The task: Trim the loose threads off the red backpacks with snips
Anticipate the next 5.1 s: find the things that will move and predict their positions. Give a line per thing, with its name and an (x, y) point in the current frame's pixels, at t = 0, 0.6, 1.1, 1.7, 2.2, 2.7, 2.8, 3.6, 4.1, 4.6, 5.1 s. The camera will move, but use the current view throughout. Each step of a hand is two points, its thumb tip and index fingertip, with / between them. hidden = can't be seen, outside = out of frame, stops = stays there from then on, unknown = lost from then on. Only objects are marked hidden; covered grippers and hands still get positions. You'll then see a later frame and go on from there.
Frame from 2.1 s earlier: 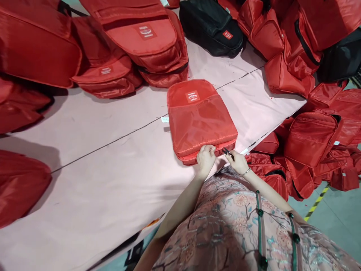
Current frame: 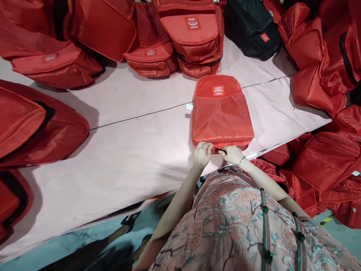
red backpack: (222, 114) (220, 113) (220, 113) (221, 114) (221, 114) (221, 114) (221, 114) (221, 116) (210, 109) (187, 114) (195, 111)
black thread snips with red ribbon: (221, 151) (225, 151) (222, 151) (241, 151) (238, 151) (239, 149) (238, 153) (258, 146) (255, 132) (236, 131) (244, 127)
left hand: (211, 146)/(212, 145) (216, 151)/(216, 152) (215, 152)/(215, 152) (225, 152)/(225, 153) (233, 154)/(233, 156) (234, 155)/(233, 157) (236, 159)/(235, 161) (234, 136)/(233, 130) (201, 139)/(199, 138) (205, 154)/(206, 148) (214, 146)/(212, 149)
right hand: (219, 151)/(222, 152) (222, 151)/(224, 156) (220, 151)/(223, 155) (238, 148)/(239, 155) (237, 151)/(239, 156) (236, 150)/(239, 156) (237, 153)/(240, 158) (260, 146)/(252, 149) (245, 134)/(248, 126) (229, 133)/(230, 129) (237, 129)/(238, 125)

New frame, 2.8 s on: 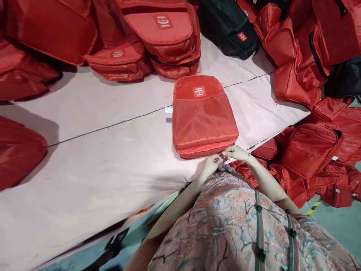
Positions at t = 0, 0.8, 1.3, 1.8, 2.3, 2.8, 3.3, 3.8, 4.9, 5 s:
red backpack: (204, 116) (203, 117) (190, 112) (163, 118) (172, 115) (179, 110) (180, 110) (183, 109) stops
black thread snips with red ribbon: (223, 154) (244, 144) (237, 130) (218, 131) (226, 126) (231, 125) (233, 127) (213, 147) (213, 145) (211, 145)
left hand: (223, 159)/(222, 162) (219, 136)/(217, 131) (182, 144)/(181, 142) (187, 159)/(186, 153) (195, 150)/(194, 152) (202, 149)/(202, 144) (198, 144)/(199, 146) stops
right hand: (222, 153)/(227, 158) (246, 144)/(238, 147) (228, 133)/(230, 125) (211, 134)/(211, 129) (219, 129)/(220, 125) (225, 128)/(225, 123) (228, 129)/(230, 122) (215, 149)/(213, 145) (216, 146)/(214, 144) (215, 146)/(213, 143)

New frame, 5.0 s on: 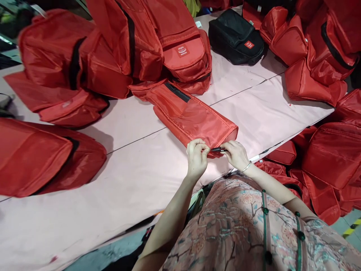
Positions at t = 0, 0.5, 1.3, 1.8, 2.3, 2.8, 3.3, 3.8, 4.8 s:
red backpack: (194, 118) (194, 118) (195, 117) (194, 117) (193, 118) (195, 121) (199, 121) (205, 121) (218, 120)
black thread snips with red ribbon: (218, 150) (225, 149) (215, 151) (234, 145) (232, 146) (230, 149) (250, 123) (236, 135) (203, 163)
left hand: (207, 149)/(208, 150) (205, 151)/(206, 152) (206, 147)/(207, 149) (204, 153)/(209, 157) (210, 147)/(212, 149) (183, 136)/(184, 127) (214, 142)/(210, 130) (141, 155)/(137, 153) (196, 156)/(199, 154)
right hand: (222, 151)/(220, 148) (226, 150)/(225, 149) (220, 152)/(217, 150) (232, 148)/(232, 146) (229, 149)/(229, 145) (222, 151)/(224, 149) (240, 127)/(243, 131) unknown

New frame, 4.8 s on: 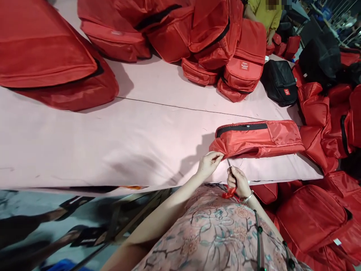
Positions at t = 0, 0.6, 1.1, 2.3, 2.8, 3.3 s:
red backpack: (257, 139) (257, 140) (259, 139) (253, 151) stops
black thread snips with red ribbon: (230, 167) (228, 167) (256, 162) (246, 186) (252, 179) (253, 177)
left hand: (222, 157)/(224, 157) (221, 160)/(222, 160) (227, 149)/(225, 139) (224, 166)/(225, 167) (242, 175)/(244, 174) (226, 140)/(226, 139)
right hand: (232, 166)/(229, 173) (230, 164)/(226, 171) (260, 163)/(251, 165) (242, 184)/(240, 184) (250, 176)/(247, 180) (251, 176)/(247, 178)

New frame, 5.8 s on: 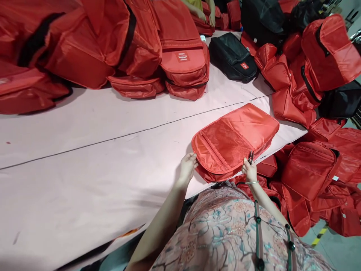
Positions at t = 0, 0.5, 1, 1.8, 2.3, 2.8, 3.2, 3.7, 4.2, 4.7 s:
red backpack: (235, 142) (235, 144) (234, 140) (211, 129) (200, 137) (189, 144) stops
black thread snips with red ribbon: (251, 157) (254, 150) (257, 142) (239, 142) (228, 142) (219, 158) (193, 157) (189, 160) (198, 158) (233, 161)
left hand: (198, 155)/(197, 155) (203, 160)/(201, 162) (204, 150)/(206, 160) (186, 150)/(187, 152) unknown

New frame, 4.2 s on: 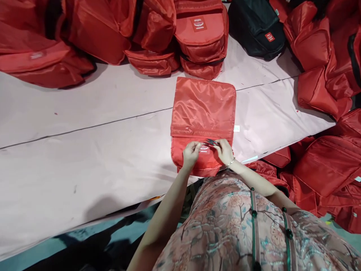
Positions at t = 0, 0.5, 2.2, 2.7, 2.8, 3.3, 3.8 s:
black thread snips with red ribbon: (212, 142) (247, 149) (236, 147) (243, 148) (242, 148) (238, 145) hidden
left hand: (199, 144)/(201, 148) (230, 143)/(228, 141) (232, 148)/(230, 152) (232, 145)/(231, 145) (225, 144)/(224, 145) (229, 146)/(229, 146) (225, 144)/(225, 141)
right hand: (215, 145)/(215, 143) (245, 149)/(245, 150) (237, 146)/(238, 151) (244, 148)/(245, 152) (243, 147)/(244, 152) (233, 146)/(234, 149) unknown

